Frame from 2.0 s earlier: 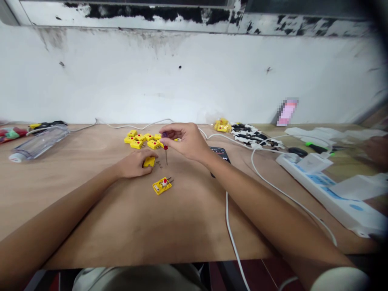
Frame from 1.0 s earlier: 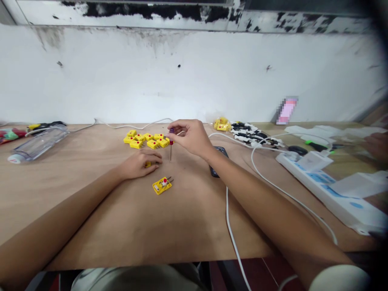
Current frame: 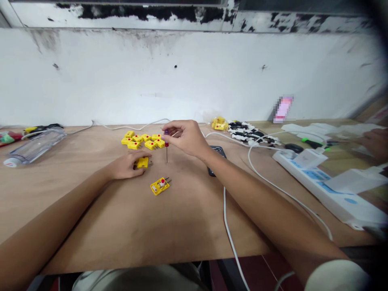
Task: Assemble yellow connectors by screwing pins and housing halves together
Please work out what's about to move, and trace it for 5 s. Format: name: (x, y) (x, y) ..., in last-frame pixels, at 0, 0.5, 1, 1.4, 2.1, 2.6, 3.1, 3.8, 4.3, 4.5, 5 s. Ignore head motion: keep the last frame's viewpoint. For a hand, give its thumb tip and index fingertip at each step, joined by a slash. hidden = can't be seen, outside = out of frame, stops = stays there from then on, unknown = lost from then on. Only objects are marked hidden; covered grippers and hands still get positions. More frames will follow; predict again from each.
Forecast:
small purple and red screwdriver: (167, 145) (164, 147) (163, 148) (156, 163) (153, 169) (153, 171) stops
left hand: (145, 170)/(152, 156) (146, 169)/(151, 155) (132, 168)/(141, 154) (135, 166)/(141, 155) unknown
right hand: (163, 137)/(161, 133) (159, 137)/(158, 132) (156, 139)/(156, 135) (148, 155)/(148, 149) (145, 165)/(147, 158) (145, 168)/(146, 160) (144, 169)/(148, 161) (147, 175)/(155, 166) (155, 175)/(148, 178) (154, 169)/(143, 174) (152, 170)/(142, 164)

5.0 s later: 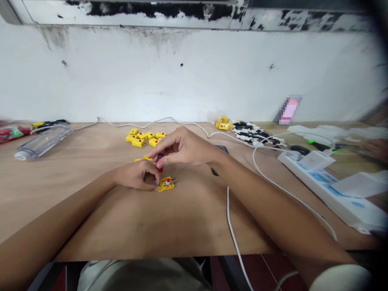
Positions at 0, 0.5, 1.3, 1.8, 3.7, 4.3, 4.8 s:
right hand: (158, 166)/(148, 160) (150, 169)/(145, 171) (153, 167)/(142, 166) (151, 170)/(146, 173) (156, 161)/(145, 161) (154, 160)/(147, 169) (157, 161)/(145, 163)

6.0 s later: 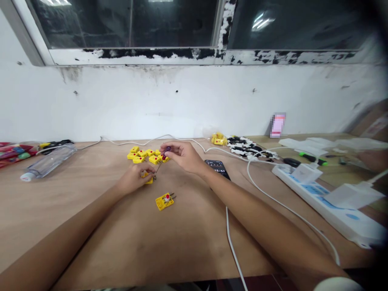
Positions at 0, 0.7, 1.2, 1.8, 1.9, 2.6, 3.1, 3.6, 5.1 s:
small purple and red screwdriver: (164, 158) (167, 161) (167, 162) (166, 165) (166, 164) (169, 161) (173, 160) (174, 160) (172, 157)
left hand: (153, 174)/(155, 175) (154, 174)/(159, 175) (154, 174)/(157, 175) (151, 174)/(154, 172) (151, 174)/(154, 173) (155, 174)/(157, 173) (157, 176)/(161, 177) (160, 178)/(162, 182) (156, 182)/(161, 179)
right hand: (165, 154)/(160, 149) (167, 157)/(164, 154) (166, 158)/(164, 155) (164, 159)/(165, 158) (164, 159)/(165, 157) (169, 156)/(170, 155) (172, 154)/(173, 154) (172, 154)/(173, 153) (173, 153)/(170, 146)

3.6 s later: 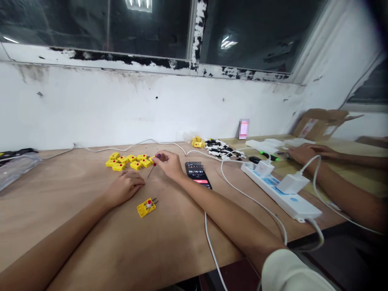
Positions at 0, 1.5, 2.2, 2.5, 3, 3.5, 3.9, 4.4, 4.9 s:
small purple and red screwdriver: (155, 164) (152, 161) (160, 196) (158, 201) (157, 203) (158, 181) (147, 181) (154, 185) (156, 196)
metal connector pin: (154, 199) (154, 199) hidden hidden hidden (151, 182) (139, 184) stops
left hand: (141, 183)/(144, 187) (136, 188)/(142, 184) (140, 209)/(146, 198) (143, 206)/(147, 205) (143, 208)/(146, 211) (142, 207)/(147, 207) (131, 187)/(131, 175) (132, 192)/(136, 180) (145, 205)/(148, 197)
right hand: (152, 158)/(154, 157) (153, 157)/(150, 150) (157, 202)/(154, 203) (151, 207)/(157, 208) (153, 206)/(156, 208) (154, 182)/(156, 188) (144, 183)/(147, 189) (151, 189)/(150, 194) (154, 198)/(152, 202)

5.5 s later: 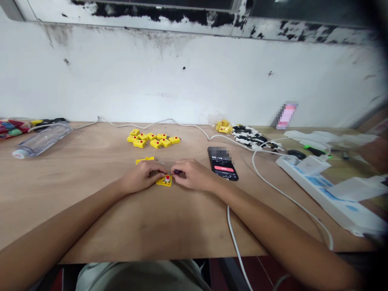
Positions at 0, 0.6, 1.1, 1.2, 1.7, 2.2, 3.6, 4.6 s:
small purple and red screwdriver: (178, 172) (169, 162) (171, 157) (172, 152) (173, 173) (175, 175) (174, 171) (179, 159)
white switch with red button: (167, 178) (167, 179) (167, 179) (167, 179) (168, 179) (168, 179) (168, 173) (171, 162)
left hand: (165, 174)/(169, 176) (158, 159)/(160, 162) (153, 169)/(159, 169) (154, 167)/(159, 167) (163, 185)/(167, 178) (164, 186)/(167, 180) (165, 187)/(165, 176) (149, 174)/(150, 178)
right hand: (176, 175)/(174, 179) (167, 162)/(166, 166) (168, 158)/(164, 161) (168, 153)/(164, 155) (167, 181)/(169, 180) (167, 180)/(168, 181) (169, 172)/(166, 176) (173, 159)/(175, 161)

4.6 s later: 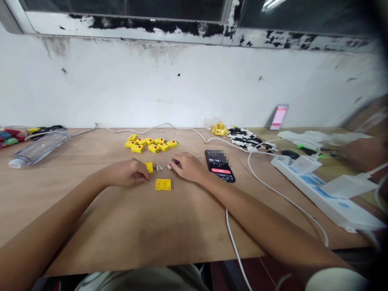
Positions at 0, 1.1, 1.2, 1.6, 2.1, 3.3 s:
yellow connector base half: (163, 185) (123, 158) (124, 161) (125, 168) stops
left hand: (148, 179)/(149, 183) (129, 160)/(129, 155) (129, 162)/(127, 162) (134, 163)/(125, 166) (135, 153)/(124, 164) (130, 151)/(126, 164)
right hand: (171, 163)/(173, 165) (184, 167)/(176, 165) (184, 167)/(175, 165) (183, 160)/(177, 155) (187, 142)/(197, 140) (183, 146)/(193, 142)

